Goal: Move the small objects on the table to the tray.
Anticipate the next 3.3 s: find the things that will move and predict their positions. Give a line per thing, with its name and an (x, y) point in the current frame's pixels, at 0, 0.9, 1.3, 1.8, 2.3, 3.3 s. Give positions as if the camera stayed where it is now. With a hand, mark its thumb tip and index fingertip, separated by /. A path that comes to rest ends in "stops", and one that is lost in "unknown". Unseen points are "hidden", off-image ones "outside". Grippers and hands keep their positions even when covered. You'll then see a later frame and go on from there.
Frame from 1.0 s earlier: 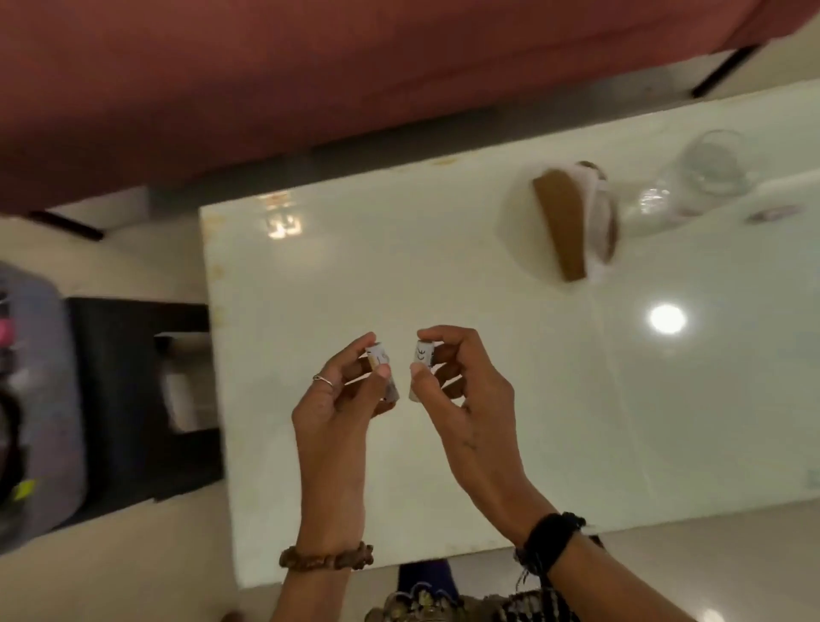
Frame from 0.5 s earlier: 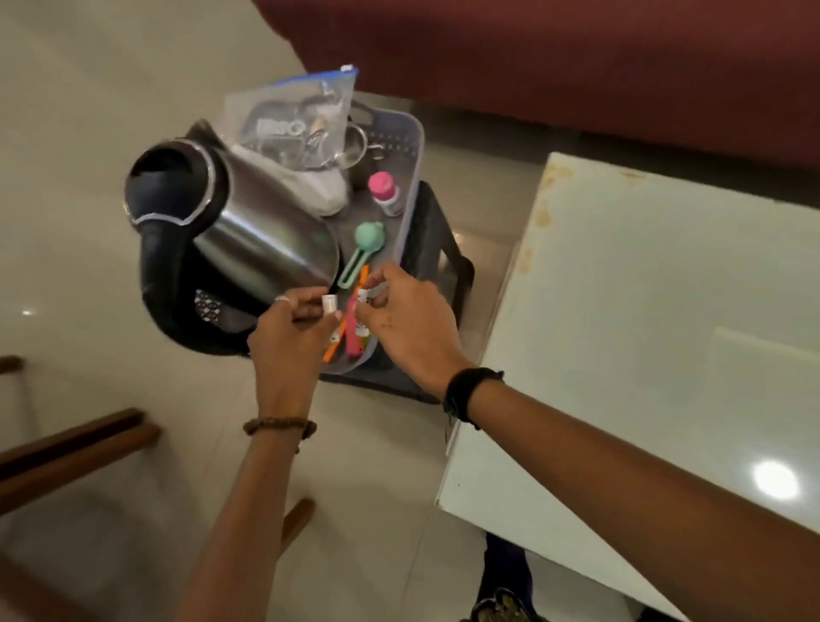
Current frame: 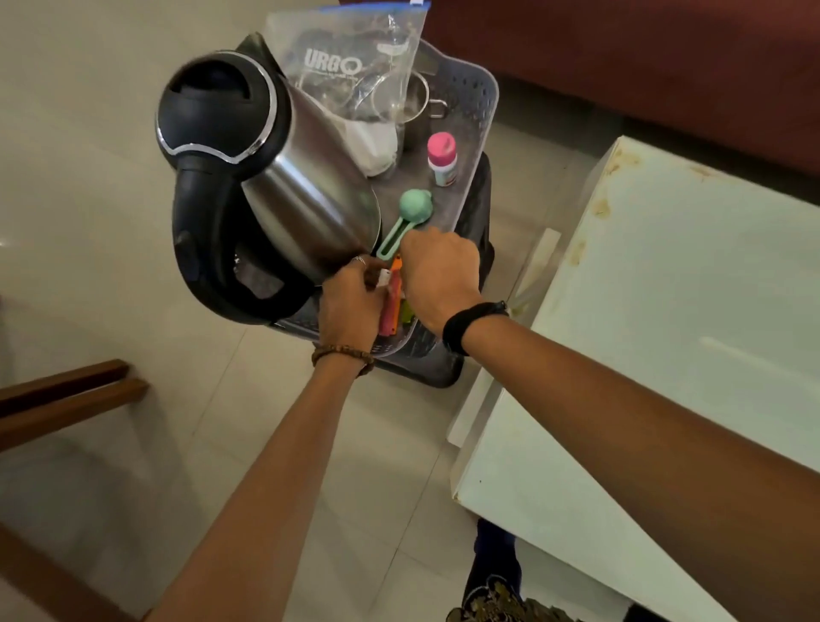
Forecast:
small white battery pack: outside outside outside outside outside (506, 294)
small white battery pack: hidden hidden outside outside outside (734, 300)
left hand: (388, 281)/(385, 265) (707, 297)/(725, 280) outside outside outside (528, 310)/(530, 259)
right hand: (425, 250)/(412, 256) (753, 318)/(737, 310) outside outside outside (568, 294)/(589, 276)

